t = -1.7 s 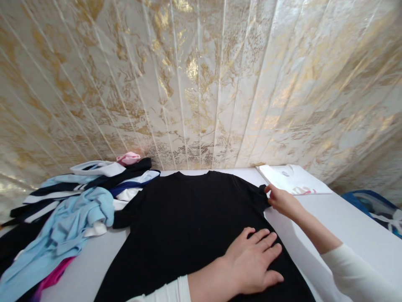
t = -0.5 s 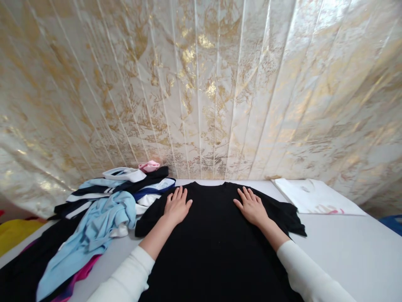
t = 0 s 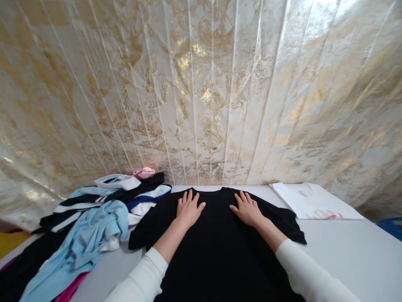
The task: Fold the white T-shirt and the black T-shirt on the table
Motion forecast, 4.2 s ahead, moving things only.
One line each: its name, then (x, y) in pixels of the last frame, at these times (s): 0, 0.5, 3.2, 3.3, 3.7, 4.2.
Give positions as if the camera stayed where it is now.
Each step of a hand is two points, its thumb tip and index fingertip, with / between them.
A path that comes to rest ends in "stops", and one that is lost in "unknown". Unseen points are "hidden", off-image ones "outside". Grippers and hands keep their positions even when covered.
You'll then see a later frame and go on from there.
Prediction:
black T-shirt: (212, 245) (213, 243) (245, 241) (236, 245) (217, 245) (220, 256)
left hand: (203, 203)/(199, 195) (206, 206)/(205, 195) (124, 121)/(125, 128) (151, 139)/(148, 145) (190, 204)/(193, 194) (193, 220)/(197, 206)
right hand: (230, 205)/(232, 194) (219, 200)/(215, 194) unknown

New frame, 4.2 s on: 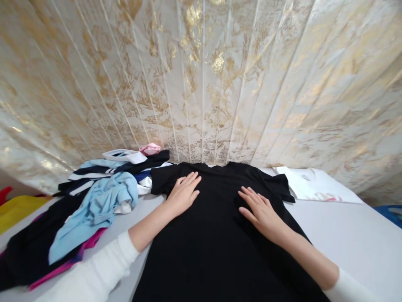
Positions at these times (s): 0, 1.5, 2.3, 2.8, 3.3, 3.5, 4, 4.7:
left hand: (198, 192)/(201, 180) (188, 248)/(195, 228) (196, 297)/(209, 284) (191, 268)/(199, 263) (190, 259)/(203, 243) (198, 283)/(213, 274) outside/(243, 279) (244, 299)/(250, 277)
right hand: (240, 211)/(237, 196) (209, 299)/(201, 292) (220, 253)/(208, 237) (214, 259)/(206, 244) (221, 241)/(211, 226) (232, 250)/(219, 239) (236, 234)/(223, 221) (242, 214)/(237, 209)

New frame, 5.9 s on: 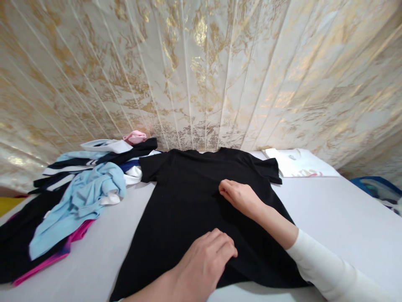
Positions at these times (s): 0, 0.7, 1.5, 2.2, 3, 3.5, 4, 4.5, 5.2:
black T-shirt: (210, 201) (213, 201) (216, 205) (215, 206) (217, 206) (218, 206) (214, 207) (214, 203) (214, 200)
left hand: (224, 262)/(235, 263) (214, 249)/(224, 245) (145, 284)/(173, 278) (124, 284)/(150, 275) (122, 290)/(151, 279) (122, 301)/(135, 289) (112, 297)/outside (204, 262)/(215, 260) (191, 249)/(207, 234)
right hand: (223, 192)/(222, 194) (289, 263)/(270, 251) (313, 268)/(309, 264) (319, 274)/(312, 265) (319, 274)/(311, 266) (209, 279)/(190, 268) (193, 234)/(181, 227) (223, 214)/(209, 204) (241, 226)/(229, 223)

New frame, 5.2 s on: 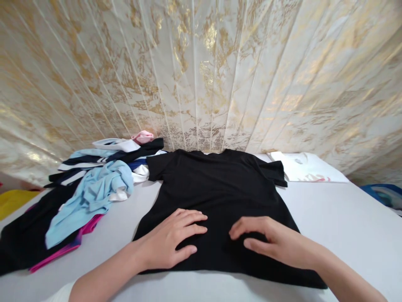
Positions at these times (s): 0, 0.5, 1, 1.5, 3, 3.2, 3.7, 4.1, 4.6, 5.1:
black T-shirt: (217, 200) (216, 196) (216, 207) (215, 208) (212, 206) (210, 206) (211, 207) (213, 207) (215, 210) (215, 212)
left hand: (194, 247)/(210, 233) (207, 238)/(220, 222) (197, 271)/(218, 253) (214, 202)/(213, 204) (260, 276)/(257, 273) (273, 283)/(271, 275) (261, 271)/(274, 261) (237, 243)/(251, 235) (216, 250)/(231, 237) (214, 267)/(229, 240)
right hand: (245, 227)/(233, 223) (243, 212)/(231, 202) (260, 222)/(253, 212) (238, 198)/(237, 200) (236, 191)/(236, 194) (235, 192)/(235, 195) (245, 197)/(238, 195) (257, 224)/(249, 204) (263, 242)/(254, 214) (264, 273)/(253, 236)

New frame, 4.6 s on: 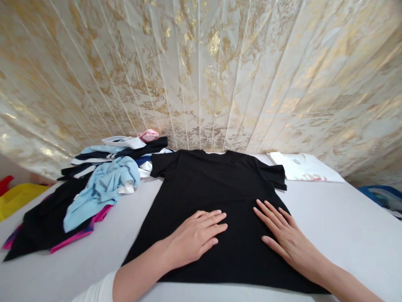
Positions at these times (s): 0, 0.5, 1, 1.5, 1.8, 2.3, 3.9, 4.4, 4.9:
black T-shirt: (217, 204) (217, 205) (221, 210) (214, 190) (213, 195) (212, 195) (210, 187) stops
left hand: (217, 239)/(231, 228) (215, 254)/(229, 230) (211, 206)/(218, 195) (189, 155)/(186, 153) (185, 156)/(182, 153) (184, 153)/(181, 152) unknown
right hand: (260, 235)/(253, 209) (261, 261)/(251, 228) (252, 217)/(240, 201) (242, 157)/(238, 155) (239, 156)/(238, 159) (229, 158)/(227, 155) (226, 177)/(223, 165) (200, 216)/(186, 196) (208, 193)/(201, 179)

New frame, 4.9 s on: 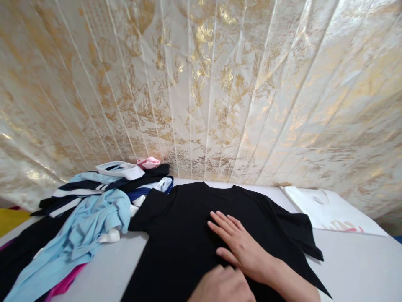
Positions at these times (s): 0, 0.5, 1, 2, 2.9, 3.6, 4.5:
black T-shirt: (217, 239) (217, 239) (217, 239) (221, 240) (225, 238) (221, 240) (221, 240)
left hand: outside/(250, 299) (213, 213)/(210, 198) (207, 189)/(208, 183) (212, 183)/(209, 180) (211, 182)/(209, 179) (214, 189)/(211, 183) (228, 207)/(224, 193)
right hand: (216, 250)/(207, 224) (227, 225)/(221, 207) (236, 205)/(235, 191) (252, 259)/(243, 231) (255, 210)/(254, 197) (241, 197)/(246, 188) (238, 201)/(242, 190)

